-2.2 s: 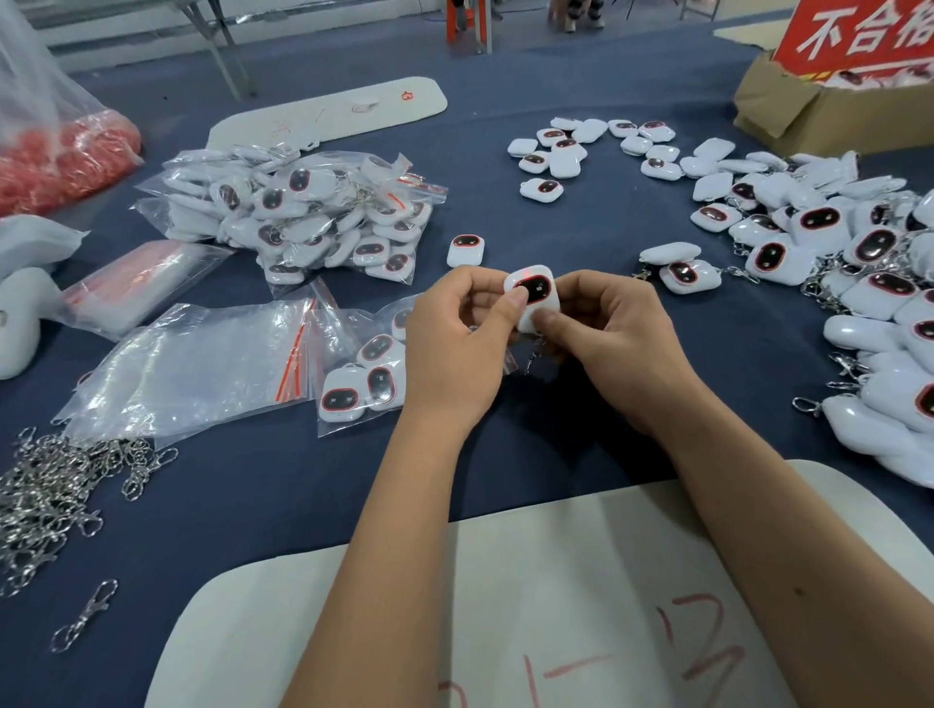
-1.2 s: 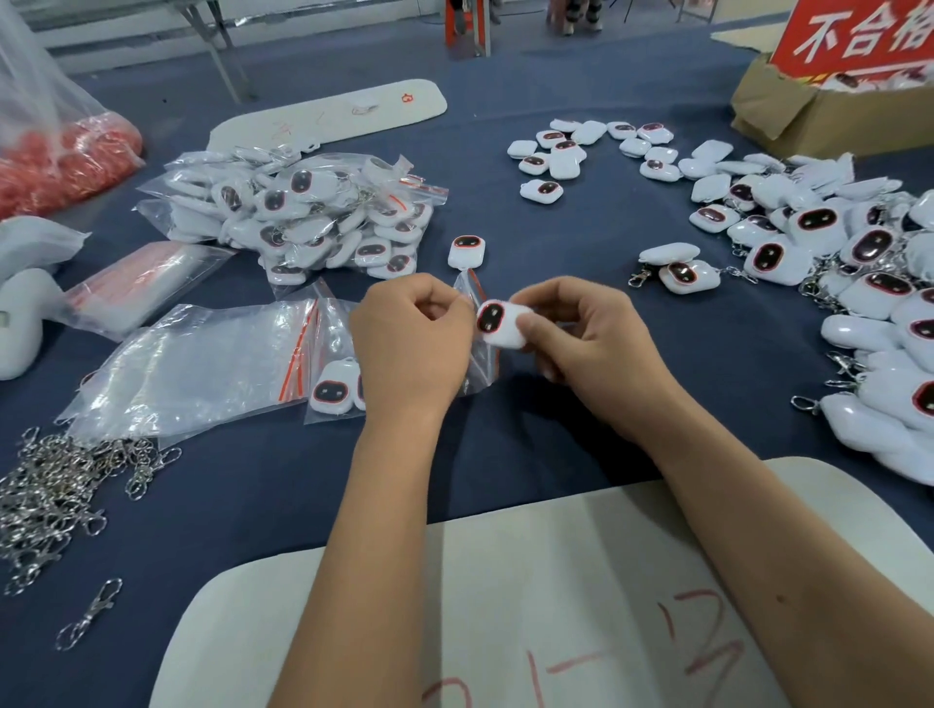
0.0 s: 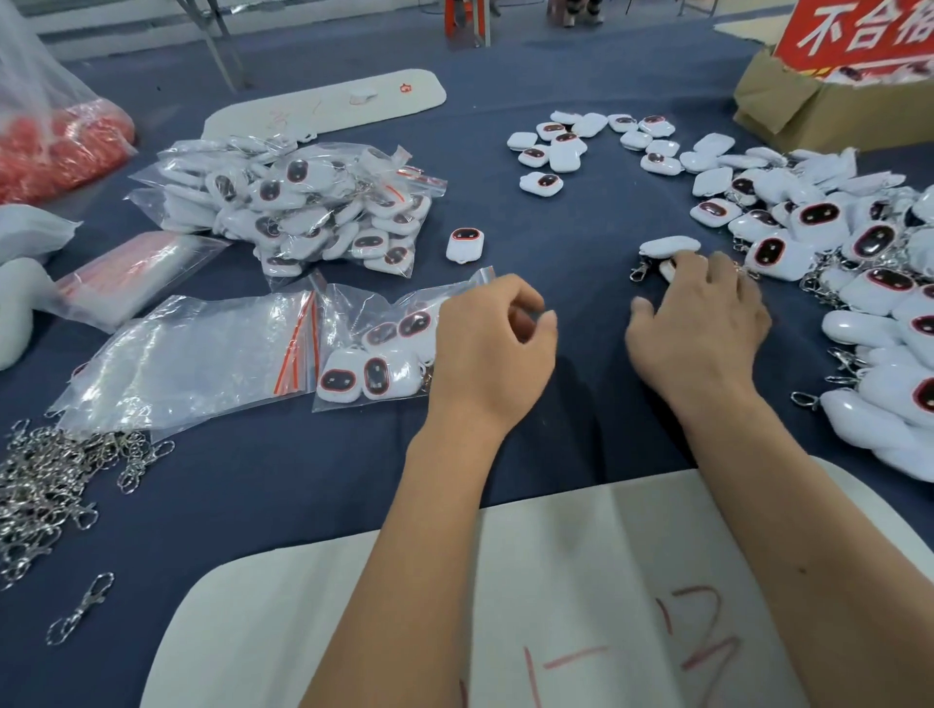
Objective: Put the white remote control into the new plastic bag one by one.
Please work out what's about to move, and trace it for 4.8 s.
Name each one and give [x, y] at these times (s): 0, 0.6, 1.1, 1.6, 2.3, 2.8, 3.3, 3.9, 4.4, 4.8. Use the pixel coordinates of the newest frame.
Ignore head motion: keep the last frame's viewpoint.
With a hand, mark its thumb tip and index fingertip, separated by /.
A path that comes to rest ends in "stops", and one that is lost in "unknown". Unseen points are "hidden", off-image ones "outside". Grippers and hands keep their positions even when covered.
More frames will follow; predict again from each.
clear zip bag partly filled with remotes: [401, 345] [371, 348] stops
white keychain remote: [677, 272] [555, 293] [516, 311] [524, 307] [657, 192] hidden hidden hidden hidden hidden
white keychain remote: [670, 247] [670, 247] [670, 247] [670, 247] [670, 247] [670, 247] [562, 282] [511, 345] [507, 348] [502, 323]
left hand: [542, 312]/[541, 318] [532, 292]/[535, 301] [503, 287]/[511, 307] [502, 292]/[512, 294] [632, 232]/[651, 210] [708, 149]/[699, 155] [540, 281]/[549, 288] [494, 332]/[501, 322] [494, 326]/[499, 329] [485, 314]/[487, 306]
right hand: [640, 307]/[679, 271] [531, 314]/[547, 283] [538, 291]/[528, 323] [547, 291]/[533, 306] [638, 210]/[629, 210] [834, 51]/[843, 40] [582, 271]/[554, 244] [526, 296]/[516, 318] [521, 300]/[516, 317] [521, 311]/[512, 299]

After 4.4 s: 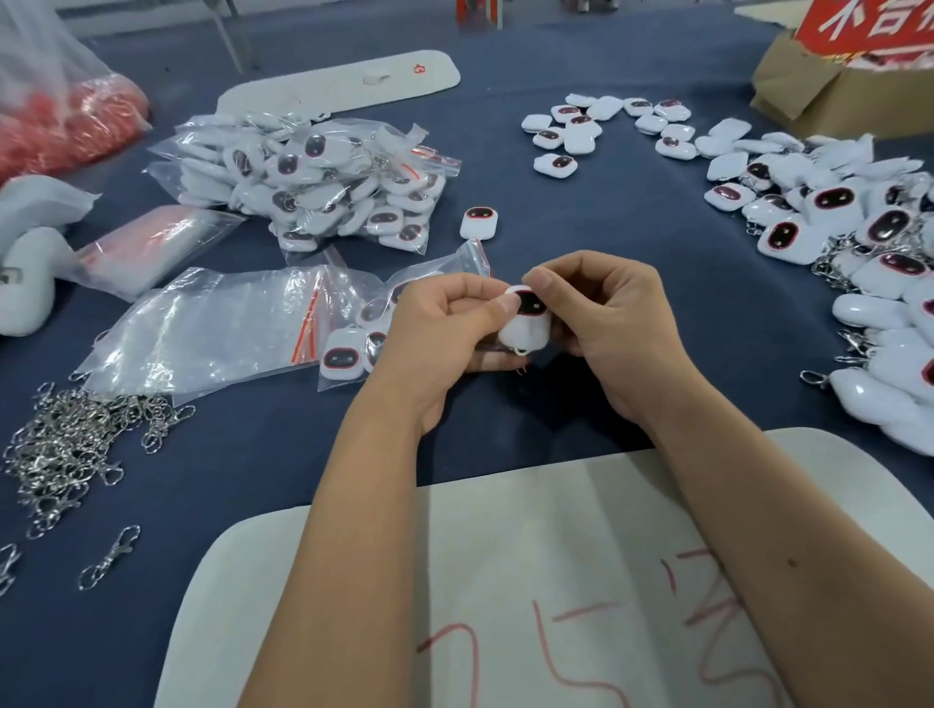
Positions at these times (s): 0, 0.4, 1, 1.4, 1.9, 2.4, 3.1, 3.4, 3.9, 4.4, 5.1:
clear zip bag partly filled with remotes: [382, 315] [382, 315] [382, 315] [382, 315] [382, 315] [376, 323] [404, 315] [407, 314] [432, 318] [391, 329] [391, 329]
white keychain remote: [524, 318] [519, 294] [522, 291] [517, 296] [507, 264] [529, 270] hidden hidden hidden hidden hidden
white keychain remote: [791, 241] [791, 241] [791, 241] [791, 241] [791, 241] [791, 241] [791, 241] [791, 241] [697, 248] [589, 256] [550, 273]
left hand: [509, 301]/[513, 305] [500, 289]/[502, 281] [525, 309]/[504, 282] [523, 316]/[496, 288] [516, 280]/[493, 261] [471, 293]/[455, 278] [509, 269]/[515, 267] [512, 262]/[517, 264] [557, 311]/[562, 299] [545, 258]/[549, 262] [514, 265]/[533, 267]
right hand: [537, 276]/[531, 293] [536, 287]/[527, 275] [535, 287]/[527, 285] [534, 291]/[525, 289] [533, 278]/[514, 283] [551, 277]/[545, 270] [512, 307]/[479, 309] [518, 318]/[492, 318] [734, 265]/[766, 212] [593, 235]/[557, 229] [535, 290]/[534, 249]

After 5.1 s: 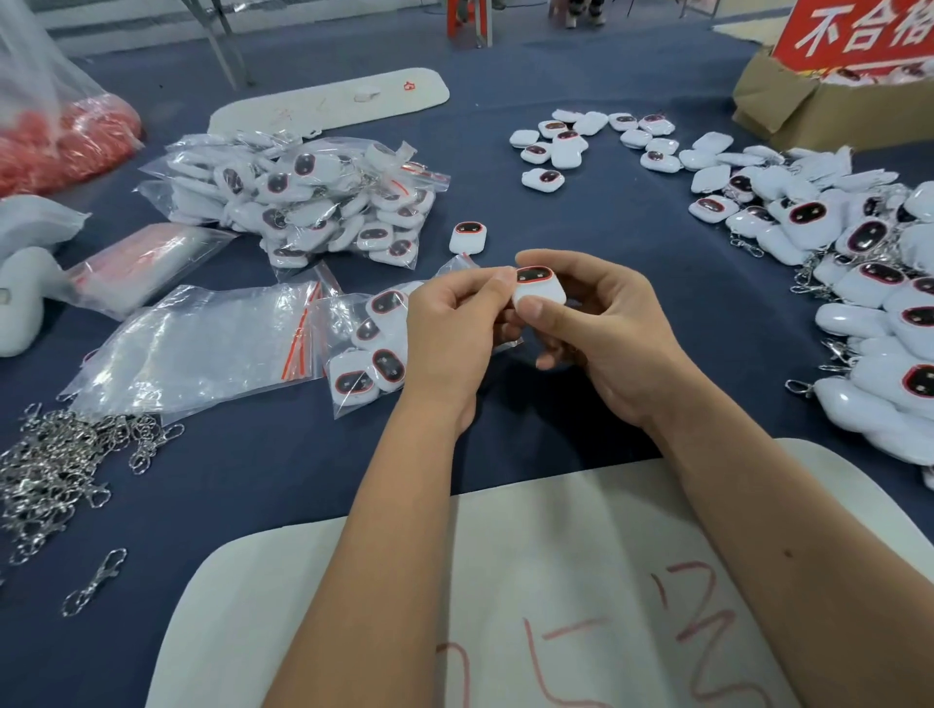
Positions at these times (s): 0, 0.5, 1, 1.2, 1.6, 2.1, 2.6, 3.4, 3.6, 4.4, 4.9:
white keychain remote: [537, 288] [526, 286] [530, 275] [588, 240] [810, 89] hidden hidden hidden hidden hidden hidden
white keychain remote: [712, 209] [712, 209] [712, 209] [712, 209] [717, 193] [721, 176] [551, 301] [549, 288] [549, 286] [740, 142] hidden
left hand: [501, 280]/[521, 282] [499, 271]/[515, 258] [497, 270]/[507, 259] [550, 243]/[551, 237] [752, 106]/[758, 85] [715, 197]/[707, 185] [533, 286]/[532, 288] [525, 263]/[536, 265] [522, 262]/[536, 264] [704, 147]/[720, 140] [759, 215]/[746, 218]
right hand: [522, 306]/[520, 265] [521, 314]/[519, 250] [534, 290]/[534, 264] [583, 249]/[581, 248] [799, 115]/[807, 111] [791, 131]/[787, 113] [562, 290]/[562, 285] [563, 293]/[550, 265] [559, 295]/[548, 263] [733, 180]/[757, 164] [849, 73]/[849, 63]

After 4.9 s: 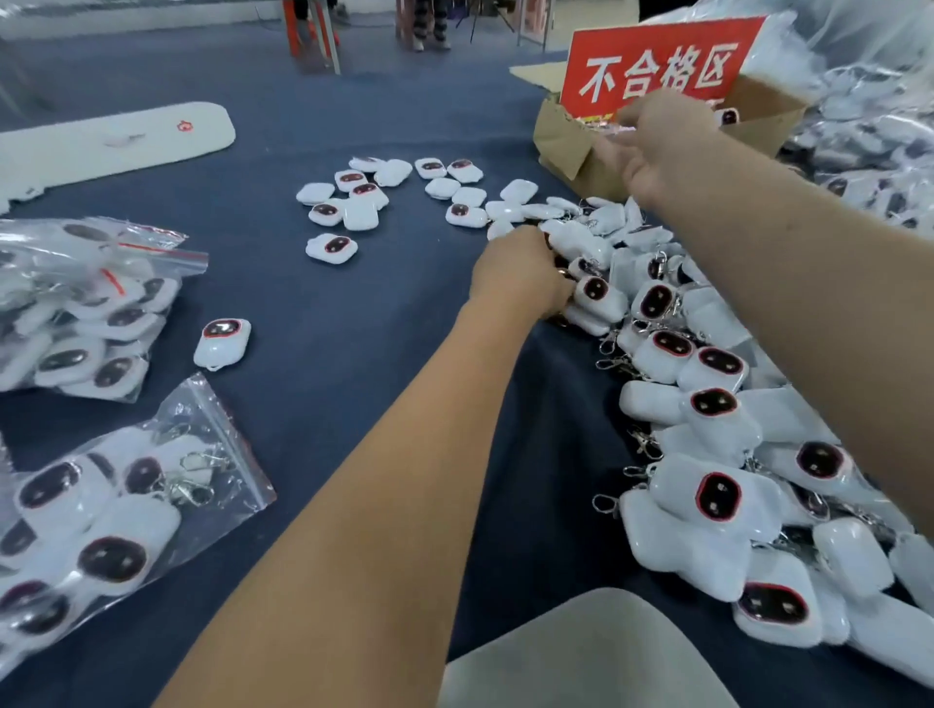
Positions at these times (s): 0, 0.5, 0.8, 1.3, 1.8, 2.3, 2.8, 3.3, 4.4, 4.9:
clear zip bag partly filled with remotes: [109, 518] [109, 518] [109, 518] [109, 518] [109, 518] [109, 518] [109, 518] [85, 515] [82, 525] [96, 518]
white keychain remote: hidden [412, 344] [294, 448] [283, 434] [281, 438] [291, 444] [293, 449] [295, 421] hidden hidden
left hand: [562, 277]/[549, 281] [423, 355]/[410, 333] [257, 456]/[278, 428] [252, 435]/[276, 423] [257, 425]/[277, 427] [272, 430]/[287, 432] [268, 428]/[285, 426] [188, 414]/[207, 425] [187, 441]/[193, 439] [185, 431]/[181, 424]
right hand: [615, 132]/[616, 120] [438, 329]/[421, 327] [312, 424]/[289, 428] [303, 416]/[273, 400] [305, 422]/[270, 406] [297, 429]/[287, 423] [297, 426]/[288, 420] [300, 441]/[293, 413] [240, 447]/[243, 436] [302, 466]/[235, 475]

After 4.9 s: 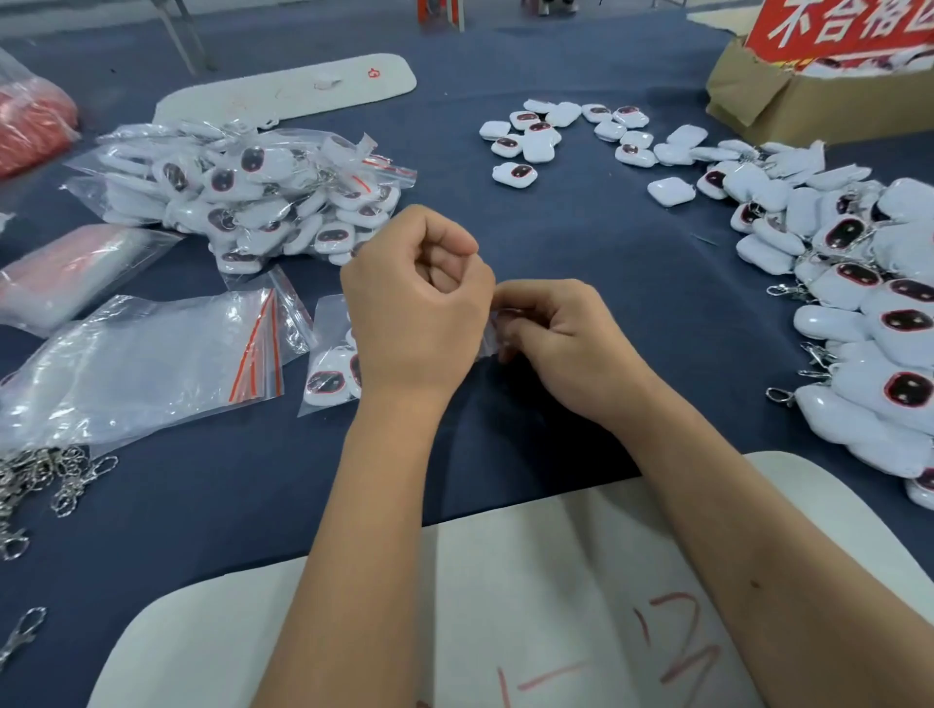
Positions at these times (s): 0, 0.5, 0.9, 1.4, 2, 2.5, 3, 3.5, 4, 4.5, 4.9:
clear zip bag partly filled with remotes: [365, 343] [411, 342] [377, 347] [346, 357] stops
white keychain remote: [765, 254] [765, 254] [663, 253] [545, 277] [517, 297] [521, 294] [648, 197] [839, 45] hidden hidden hidden
white keychain remote: hidden hidden hidden hidden hidden hidden hidden hidden [617, 301] [523, 297] [524, 296]
left hand: [466, 268]/[471, 258] [560, 324]/[570, 322] [504, 316]/[521, 311] [513, 272]/[516, 282] [493, 284]/[500, 277] [505, 281]/[502, 270] [629, 182]/[624, 195] [774, 211]/[748, 195] [630, 274]/[610, 266] [473, 262]/[481, 273] [516, 286]/[512, 280]
right hand: [519, 324]/[474, 320] [759, 314]/[794, 281] [663, 259]/[656, 220] [543, 298]/[531, 277] [548, 277]/[528, 265] [538, 282]/[525, 265] [637, 207]/[639, 206] [828, 32]/[818, 24] [669, 190]/[656, 182] [537, 298]/[526, 258] [534, 300]/[519, 274]

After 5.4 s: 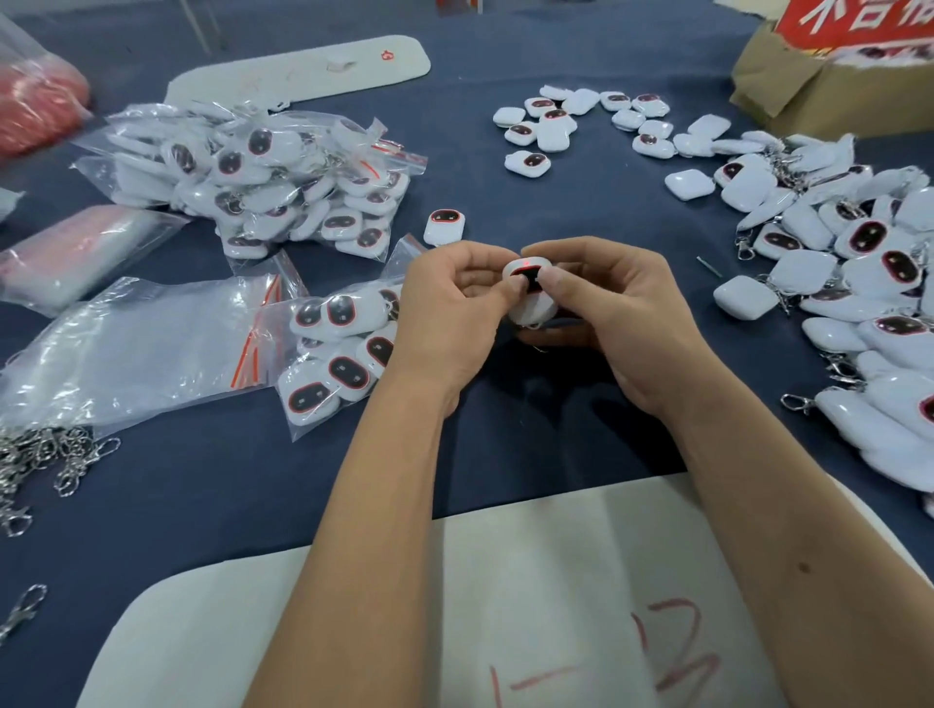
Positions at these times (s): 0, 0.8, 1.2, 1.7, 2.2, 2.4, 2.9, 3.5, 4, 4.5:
clear zip bag partly filled with remotes: [341, 346] [341, 346] [342, 341] [353, 335] [409, 319] [408, 311] [426, 308] [360, 336] stops
white keychain remote: [530, 290] [530, 281] [538, 265] [530, 266] [464, 307] [447, 297] hidden hidden hidden hidden
white keychain remote: [746, 298] [746, 298] [746, 298] [746, 298] [746, 298] [746, 298] [746, 298] [552, 285] [558, 288] [535, 275]
left hand: [520, 283]/[519, 268] [480, 234]/[476, 247] [421, 282]/[377, 253] [391, 281]/[404, 266] [453, 267]/[445, 245] [450, 254]/[444, 234] [477, 240]/[477, 228] [514, 259]/[519, 251] [530, 281]/[535, 278] [524, 269]/[526, 270]
right hand: [542, 280]/[526, 264] [535, 292]/[528, 257] [542, 282]/[538, 242] [541, 274]/[532, 256] [490, 296]/[498, 294] [485, 313]/[469, 293] [571, 266]/[552, 248] [580, 265]/[570, 248] [561, 241]/[552, 259] [549, 266]/[540, 247]

